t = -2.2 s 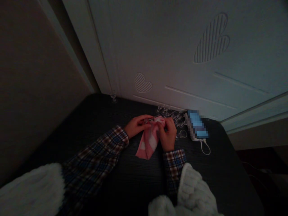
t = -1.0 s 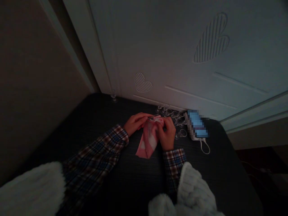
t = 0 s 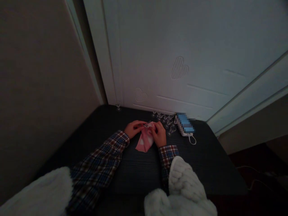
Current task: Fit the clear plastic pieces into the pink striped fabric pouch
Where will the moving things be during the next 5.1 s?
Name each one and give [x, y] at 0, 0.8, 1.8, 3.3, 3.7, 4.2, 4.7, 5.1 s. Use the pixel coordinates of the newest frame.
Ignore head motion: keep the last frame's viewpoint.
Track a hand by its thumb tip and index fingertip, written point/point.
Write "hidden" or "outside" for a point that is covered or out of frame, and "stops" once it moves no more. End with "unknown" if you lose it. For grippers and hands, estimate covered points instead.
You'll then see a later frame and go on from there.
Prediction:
pink and white striped cloth: [146, 139] [143, 136] [144, 134] stops
small clear plastic goblet: [145, 125] [142, 120] [143, 119] [143, 119] [144, 121] [142, 121] [142, 119] [142, 117]
left hand: [144, 128]/[147, 124] [144, 122]/[144, 121] [145, 120]/[146, 118] [146, 121]/[147, 119] [148, 123]/[148, 118] [147, 122]/[147, 117] [146, 121]/[145, 117] [143, 117]/[141, 114]
right hand: [152, 128]/[149, 125] [149, 122]/[147, 120] [151, 121]/[149, 120] [153, 121]/[150, 119] [150, 122]/[147, 120] [150, 123]/[146, 118] [152, 122]/[149, 118] [152, 121]/[150, 118]

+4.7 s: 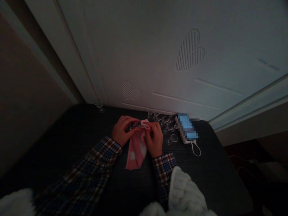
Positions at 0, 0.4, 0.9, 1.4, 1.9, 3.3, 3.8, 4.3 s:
left hand: [140, 128]/[138, 121] [135, 123]/[132, 118] [135, 122]/[130, 118] [139, 128]/[136, 122] [138, 128]/[135, 122] [142, 131]/[139, 130] [139, 127]/[137, 124] [139, 126]/[136, 123]
right hand: [148, 130]/[144, 124] [147, 129]/[145, 125] [156, 127]/[150, 126] [156, 126]/[150, 122] [148, 127]/[145, 123] [150, 127]/[145, 131] [144, 128]/[144, 132] [144, 128]/[144, 134]

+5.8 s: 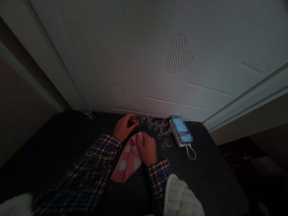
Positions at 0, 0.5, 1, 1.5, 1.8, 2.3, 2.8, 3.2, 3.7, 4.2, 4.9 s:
pink and white striped cloth: [129, 159] [128, 159] [128, 159] [131, 155] [131, 153] [129, 156] [129, 156] [128, 157] [127, 159] [125, 160] [127, 146]
small clear plastic goblet: [135, 120] [135, 121] [135, 121] [133, 122] [132, 124] [132, 133] [124, 129] [119, 129] [117, 128] [119, 128] [117, 127]
left hand: [139, 124]/[138, 117] [139, 124]/[138, 118] [139, 124]/[138, 119] [137, 125]/[137, 119] [133, 125]/[132, 120] [134, 136]/[131, 130] [121, 130]/[119, 125] [117, 129]/[114, 125] [116, 127]/[114, 120] [117, 128]/[116, 122] [117, 130]/[113, 124]
right hand: [139, 136]/[139, 141] [139, 136]/[138, 141] [139, 136]/[139, 141] [144, 132]/[143, 139] [148, 131]/[145, 137] [148, 129]/[138, 135] [146, 132]/[140, 133] [146, 139]/[140, 135] [129, 153]/[132, 157] [125, 168]/[129, 163] [144, 135]/[142, 132]

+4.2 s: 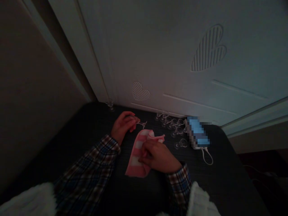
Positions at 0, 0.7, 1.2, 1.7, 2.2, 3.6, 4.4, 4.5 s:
pink and white striped cloth: [141, 152] [144, 140] [146, 143] [146, 144] [147, 148] [151, 153] stops
small clear plastic goblet: [138, 122] [136, 120] [141, 127] [142, 128] [146, 131] [148, 138] stops
left hand: [136, 121]/[134, 115] [136, 123]/[132, 117] [144, 132]/[141, 123] [145, 133]/[141, 124] [150, 138]/[147, 129] [152, 145]/[151, 135] [151, 144]/[149, 142] [151, 143]/[150, 141]
right hand: [141, 160]/[144, 156] [160, 131]/[158, 128] [162, 131]/[160, 131] [158, 132]/[158, 126] [159, 132]/[155, 132] [162, 131]/[157, 135] [158, 132]/[154, 137] [159, 133]/[155, 137]

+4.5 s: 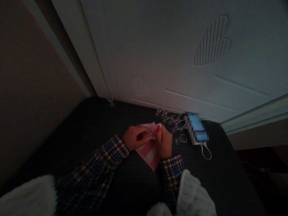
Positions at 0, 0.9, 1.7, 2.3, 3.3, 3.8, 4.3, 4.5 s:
pink and white striped cloth: [150, 149] [151, 148] [152, 141] [151, 138] [151, 142] [150, 141] [148, 139] [148, 139]
small clear plastic goblet: [148, 133] [149, 131] [148, 129] [144, 123] [149, 132] [145, 127] [140, 124] [137, 121]
left hand: [151, 138]/[149, 136] [154, 141]/[152, 131] [151, 130]/[152, 132] [147, 126]/[146, 120] [154, 141]/[150, 134] [150, 130]/[150, 124] [144, 123]/[144, 124] [138, 118]/[138, 119]
right hand: [159, 128]/[154, 132] [162, 126]/[158, 132] [156, 128]/[159, 122] [166, 124]/[157, 121] [156, 127]/[155, 129] [152, 132]/[154, 134] [154, 132]/[151, 126] [160, 126]/[157, 126]

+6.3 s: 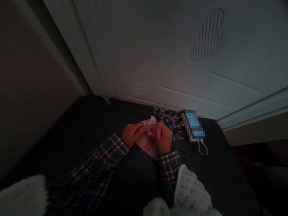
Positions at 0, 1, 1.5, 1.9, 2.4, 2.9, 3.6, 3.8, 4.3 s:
left hand: [147, 128]/[146, 133] [150, 131]/[147, 135] [152, 136]/[152, 128] [152, 135]/[147, 138] [152, 134]/[151, 125] [150, 129]/[147, 137] [152, 134]/[149, 132] [150, 129]/[148, 134] [152, 133]/[153, 125]

